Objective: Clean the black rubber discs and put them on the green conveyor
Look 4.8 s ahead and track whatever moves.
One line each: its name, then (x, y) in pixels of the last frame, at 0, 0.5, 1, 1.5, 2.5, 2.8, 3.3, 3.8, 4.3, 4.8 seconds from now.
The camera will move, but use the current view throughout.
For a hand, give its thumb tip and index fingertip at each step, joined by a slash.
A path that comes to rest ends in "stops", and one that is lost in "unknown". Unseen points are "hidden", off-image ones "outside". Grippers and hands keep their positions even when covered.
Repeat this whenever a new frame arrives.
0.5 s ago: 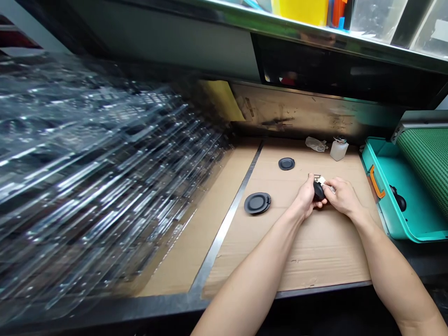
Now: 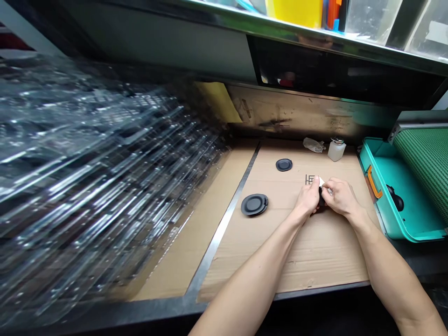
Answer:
black rubber disc: (321, 199) (323, 198) (322, 204) (317, 196) (306, 180) (308, 182) (308, 185) (301, 178) (303, 178) (309, 178)
cream half-round sponge: (321, 182) (321, 182) (321, 182) (321, 182) (311, 180) (317, 178) (329, 174) (321, 182) stops
left hand: (318, 175)/(323, 195) (323, 178)/(326, 199) (323, 179)/(324, 197) (311, 175)/(321, 190) (302, 172)/(312, 169) (303, 174)/(314, 173) (301, 174)/(312, 175) (292, 172)/(304, 169) (307, 170)/(301, 166) (318, 183)/(301, 161)
right hand: (325, 189)/(323, 194) (327, 192)/(327, 200) (325, 191)/(325, 197) (332, 187)/(328, 192) (311, 190)/(309, 182) (313, 190)/(309, 182) (323, 183)/(322, 176) (318, 190)/(318, 187) stops

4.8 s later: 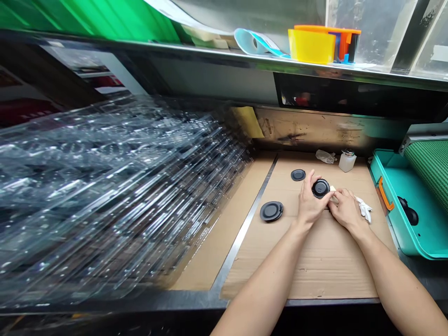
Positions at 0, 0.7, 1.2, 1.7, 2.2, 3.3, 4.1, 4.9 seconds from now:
black rubber disc: (321, 188) (316, 188) (314, 188) (311, 190) (316, 190) hidden (322, 195) (301, 177)
cream half-round sponge: (333, 191) (322, 187) (334, 193) (335, 192) stops
white cloth: (365, 209) (365, 209) (365, 209) (365, 209) (351, 190) hidden (353, 216) (359, 211)
left hand: (329, 192)/(314, 172) (317, 183)/(328, 184) (303, 183)/(317, 179) (305, 184)/(315, 180) (309, 182)/(320, 182) (331, 189)/(334, 206) (319, 186)/(330, 190) (301, 171)/(301, 169)
right hand: (331, 199)/(330, 196) (322, 201)/(317, 192) (330, 199)/(329, 194) (333, 194)/(333, 191) (351, 192)/(349, 192) (336, 197)/(336, 202) (353, 194)/(352, 197) (331, 199)/(330, 195)

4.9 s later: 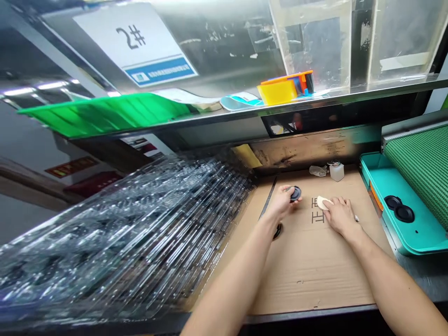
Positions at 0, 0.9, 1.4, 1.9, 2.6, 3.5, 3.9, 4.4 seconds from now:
black rubber disc: (405, 214) (405, 214) (369, 205) (332, 195) (317, 212) (312, 205) (312, 205) (316, 203)
cream half-round sponge: (323, 203) hidden hidden hidden (309, 197) (304, 201) (305, 199) (319, 195)
left hand: (294, 188)/(293, 187) (346, 190)/(344, 185) unknown

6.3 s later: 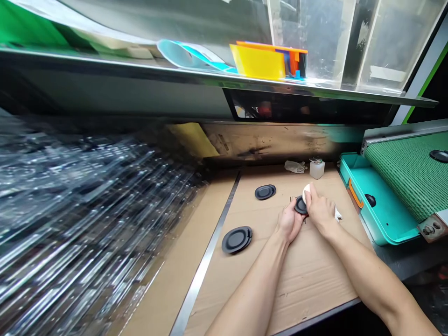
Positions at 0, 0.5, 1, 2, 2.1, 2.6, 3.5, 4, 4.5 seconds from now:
black rubber disc: (301, 205) (297, 204) (290, 202) (302, 211) (303, 212) (309, 219) (309, 220) (288, 207) (289, 204)
cream half-round sponge: (307, 193) (302, 199) (306, 203) stops
white cloth: (337, 214) (337, 214) (337, 214) hidden hidden hidden hidden (328, 199) (330, 198)
left hand: (295, 197)/(306, 194) (294, 198)/(303, 197) (282, 197)/(289, 192) (297, 195)/(311, 205) (298, 195)/(312, 208) (304, 195)/(314, 217) (306, 197)/(314, 219) (282, 200)/(297, 197) (280, 196)/(296, 195)
right hand: (303, 202)/(310, 187) (302, 203)/(310, 191) (325, 194)/(330, 194) (307, 203)/(306, 205) (307, 203)/(307, 206) (310, 205)/(313, 212) (312, 207)/(315, 215) (326, 196)/(327, 200) (327, 198)/(327, 199)

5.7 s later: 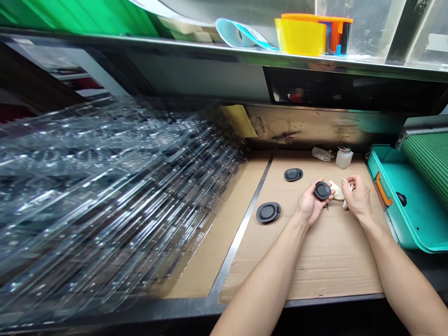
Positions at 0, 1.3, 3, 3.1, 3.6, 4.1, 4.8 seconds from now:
black rubber disc: (322, 190) (273, 211) hidden outside hidden hidden hidden
stack of black rubber discs: (268, 213) (272, 216) hidden outside hidden hidden hidden
white cloth: (347, 193) (362, 199) stops
left hand: (317, 181)/(323, 180) (275, 200)/(270, 204) unknown
right hand: (344, 182)/(345, 181) (331, 197)/(331, 193) outside outside outside outside outside

